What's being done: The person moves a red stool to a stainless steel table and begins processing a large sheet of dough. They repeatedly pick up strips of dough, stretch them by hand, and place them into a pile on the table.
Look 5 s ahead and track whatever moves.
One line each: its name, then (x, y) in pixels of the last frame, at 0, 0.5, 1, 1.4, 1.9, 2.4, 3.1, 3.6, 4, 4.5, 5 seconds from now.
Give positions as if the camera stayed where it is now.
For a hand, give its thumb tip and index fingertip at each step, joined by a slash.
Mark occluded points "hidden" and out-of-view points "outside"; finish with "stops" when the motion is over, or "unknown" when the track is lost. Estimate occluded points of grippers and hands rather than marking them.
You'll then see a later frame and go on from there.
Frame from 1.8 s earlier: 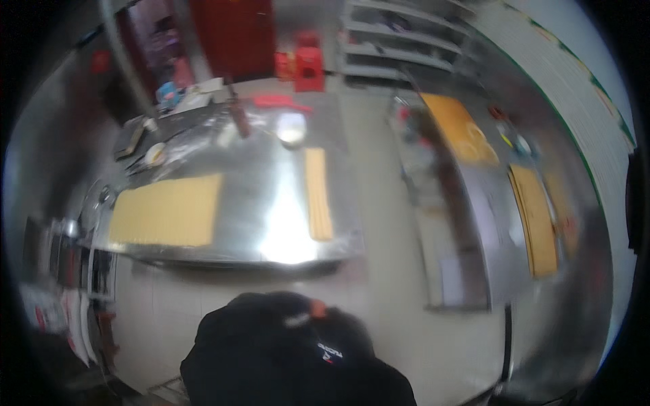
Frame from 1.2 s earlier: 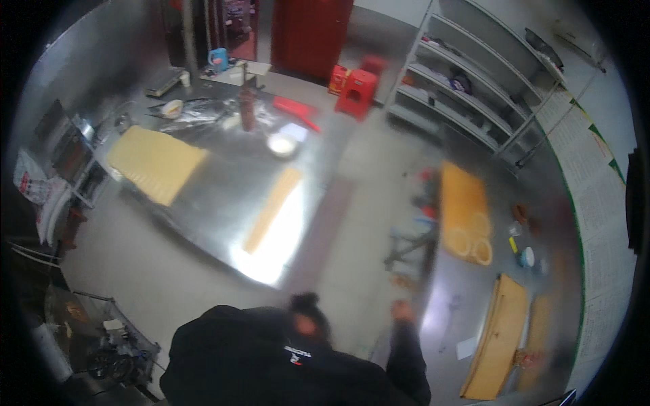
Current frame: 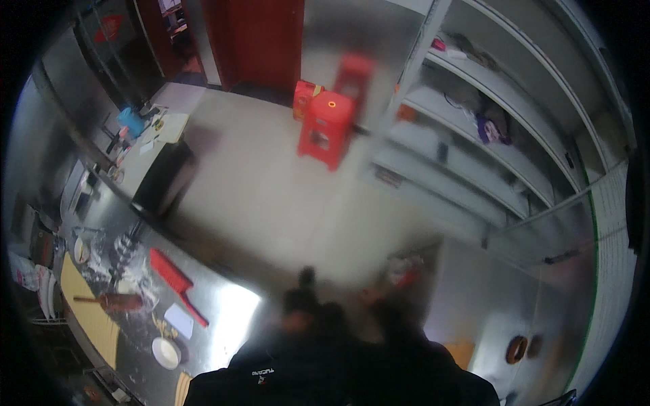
red plastic stool: (329, 118) (329, 118) (329, 118) (327, 121) (323, 110) (331, 69) (355, 197) (353, 375) outside outside hidden
left hand: (311, 323)/(314, 323) (294, 179)/(297, 179) (297, 113)/(299, 124) (305, 113)/(306, 123) (309, 98)/(312, 107) (314, 49)/(319, 59) (388, 159)/(386, 174) (409, 362)/(394, 368) outside outside unknown
right hand: (358, 291)/(360, 292) (357, 223)/(359, 229) (343, 145)/(347, 152) (340, 134)/(343, 140) (343, 116)/(341, 124) (354, 87)/(348, 92) (330, 241)/(329, 240) (280, 377)/(293, 373) outside outside outside

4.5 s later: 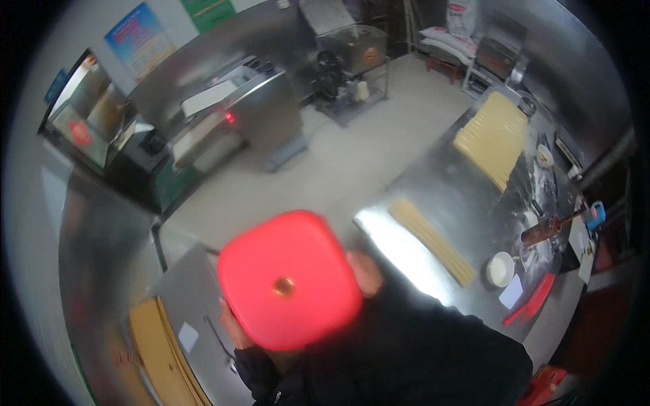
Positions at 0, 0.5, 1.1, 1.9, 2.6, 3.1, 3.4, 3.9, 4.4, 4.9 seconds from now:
red plastic stool: (289, 281) (304, 141) (372, 119) (401, 138) (404, 167) (412, 170) (406, 179) (403, 175) (401, 171) (399, 170)
left hand: (221, 299)/(239, 288) (265, 125)/(271, 128) (368, 93)/(369, 103) (422, 127)/(411, 135) (416, 159)/(415, 159) (416, 170)/(421, 171) (409, 177)/(417, 180) (404, 170)/(413, 175) (406, 159)/(412, 165) (403, 160)/(407, 167)
right hand: (348, 255)/(335, 263) (346, 166)/(343, 169) (387, 139)/(380, 147) (392, 145)/(394, 154) (390, 163)/(389, 173) (407, 174)/(408, 181) (402, 183)/(403, 192) (400, 180)/(400, 195) (393, 187)/(385, 196) (397, 172)/(398, 183)

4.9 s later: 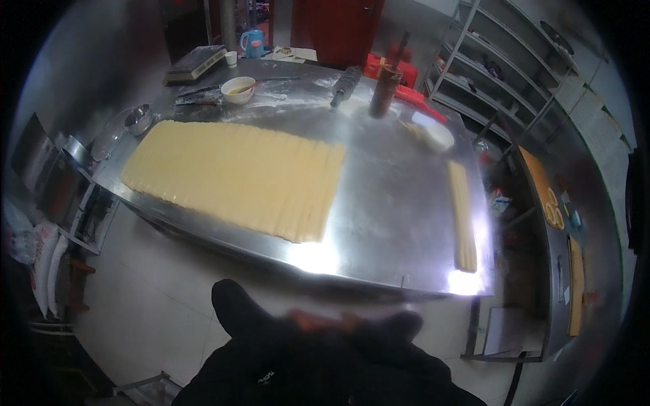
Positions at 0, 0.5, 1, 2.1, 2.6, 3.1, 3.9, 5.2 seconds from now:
red plastic stool: (325, 323) hidden hidden (312, 318) (312, 318) (312, 318) (312, 318) hidden
yellow dough strip: (331, 193) (331, 193) (326, 193) (346, 216) (355, 214) (376, 245) (368, 241) (372, 241)
left hand: (319, 324)/(316, 315) (316, 258)/(311, 246) (320, 255)/(307, 232) (324, 211)/(322, 199) (321, 207)/(326, 203) (355, 237)/(353, 232) (324, 237)/(327, 227) (348, 236)/(352, 229)
right hand: (329, 324)/(334, 315) (339, 157)/(337, 151) (330, 145)/(336, 142) (358, 241)/(368, 217) (370, 233)/(361, 218) (406, 249)/(392, 255) (340, 241)/(338, 224) (369, 247)/(372, 240)

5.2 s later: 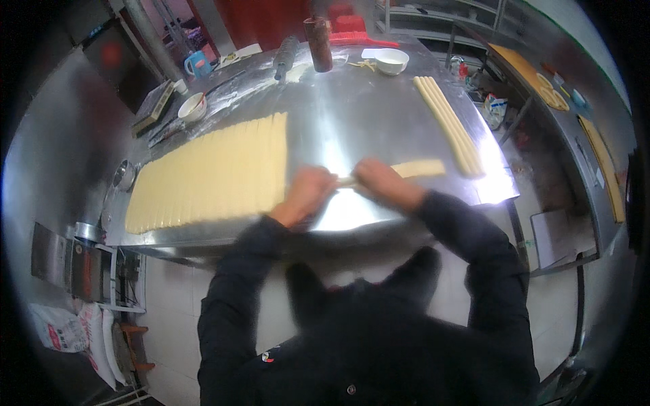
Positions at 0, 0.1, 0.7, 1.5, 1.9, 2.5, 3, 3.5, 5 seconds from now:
yellow dough strip: (357, 180) (358, 179) (379, 177) (387, 180) (389, 181) (385, 180) (363, 177) (349, 204) (347, 202)
left hand: (334, 186)/(335, 178) (339, 186)/(341, 178) (368, 184)/(372, 175) (400, 185)/(404, 169) (417, 185)/(422, 170) (420, 190)/(416, 175) (312, 192)/(309, 186) (302, 224)/(299, 216) (317, 213)/(313, 208)
right hand: (356, 187)/(356, 179) (357, 188)/(357, 179) (385, 190)/(382, 178) (422, 185)/(423, 176) (435, 187)/(435, 178) (454, 194)/(452, 185) (422, 173)/(419, 161) (338, 213)/(330, 194) (342, 208)/(337, 198)

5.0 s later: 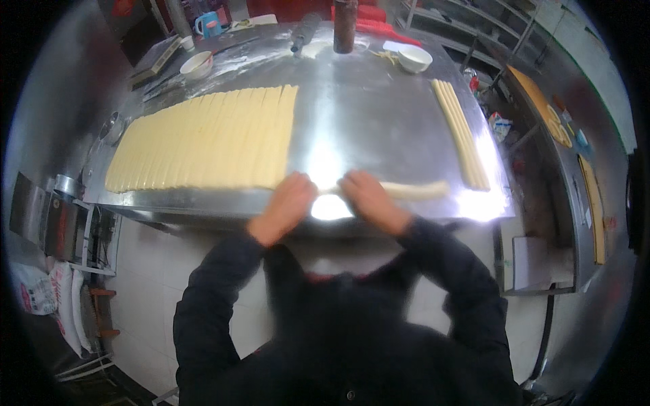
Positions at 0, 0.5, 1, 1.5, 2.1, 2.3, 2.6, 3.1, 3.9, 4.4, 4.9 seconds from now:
yellow dough strip: (350, 190) (363, 189) (365, 193) (362, 194) (360, 197) (340, 195) (324, 194) (351, 196) stops
yellow dough strip: (285, 136) (285, 136) (285, 136) (285, 136) (285, 136) (285, 136) (285, 136) (295, 134) (279, 121) (307, 130) (359, 159)
left hand: (316, 196)/(313, 190) (342, 198)/(338, 191) (378, 196)/(375, 190) (396, 196)/(392, 189) (345, 202)/(342, 200) (295, 202)/(293, 199) (285, 205)/(282, 199) (285, 201)/(282, 198) (283, 201)/(274, 184) (280, 158)/(278, 148) (331, 154)/(327, 149)
right hand: (343, 195)/(341, 184) (376, 198)/(376, 187) (404, 197)/(405, 188) (424, 198)/(426, 188) (435, 198)/(436, 187) (415, 178)/(416, 165) (317, 129)/(318, 114) (290, 103)/(295, 93) (290, 84)/(292, 83) (364, 89)/(359, 89) (429, 139)/(424, 142)

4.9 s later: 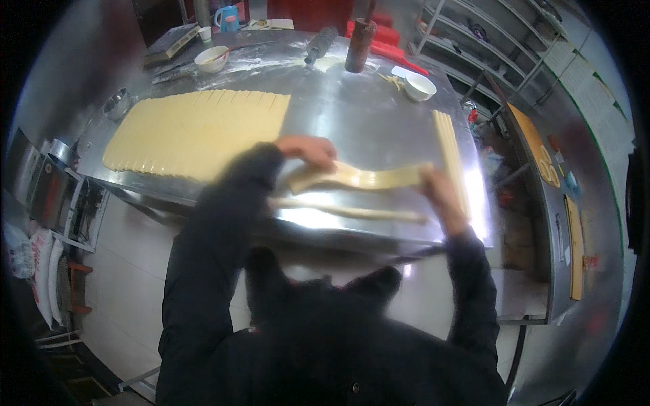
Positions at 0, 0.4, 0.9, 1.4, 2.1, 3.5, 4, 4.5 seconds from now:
yellow dough strip: (355, 179) (342, 177) (349, 179) (350, 181) (364, 180) (383, 193) (376, 190) (366, 185)
left hand: (330, 169)/(327, 164) (303, 184)/(294, 170) (295, 177)/(294, 171) (313, 204)/(300, 172) (352, 206)/(339, 173) (411, 225)/(408, 194) (427, 228)/(421, 198) (328, 181)/(324, 176)
right hand: (423, 170)/(418, 171) (389, 183)/(397, 162) (309, 180)/(306, 166) (324, 181)/(324, 173) (361, 192)/(362, 184) (423, 208)/(426, 202) (427, 213)/(428, 202) (426, 201)/(426, 190)

